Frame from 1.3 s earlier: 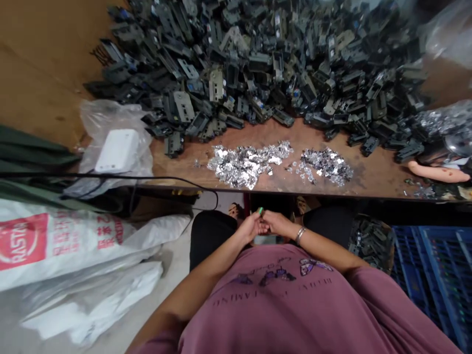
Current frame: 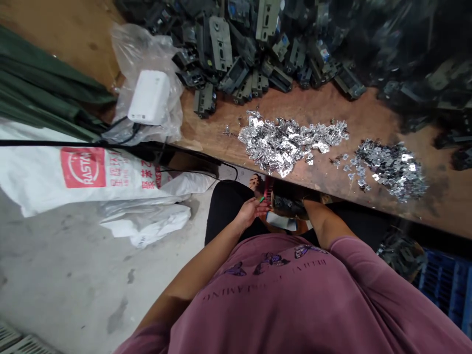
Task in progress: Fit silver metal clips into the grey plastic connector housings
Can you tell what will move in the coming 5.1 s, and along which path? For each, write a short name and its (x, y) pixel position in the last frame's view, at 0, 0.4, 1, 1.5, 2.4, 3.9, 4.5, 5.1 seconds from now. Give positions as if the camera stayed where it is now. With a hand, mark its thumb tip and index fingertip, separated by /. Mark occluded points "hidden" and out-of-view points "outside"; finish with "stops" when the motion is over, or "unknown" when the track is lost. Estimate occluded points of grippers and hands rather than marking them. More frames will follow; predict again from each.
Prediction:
grey plastic connector housing: hidden (282, 200) (275, 229) (302, 224) (303, 220) (300, 224) (275, 210) (272, 212)
left hand: (264, 198)/(261, 199) (267, 195)/(271, 198) (275, 221)/(275, 226) (315, 242)/(306, 219) (316, 240)/(311, 217) (298, 240)/(305, 216) (290, 199)/(284, 196) (285, 201)/(281, 198)

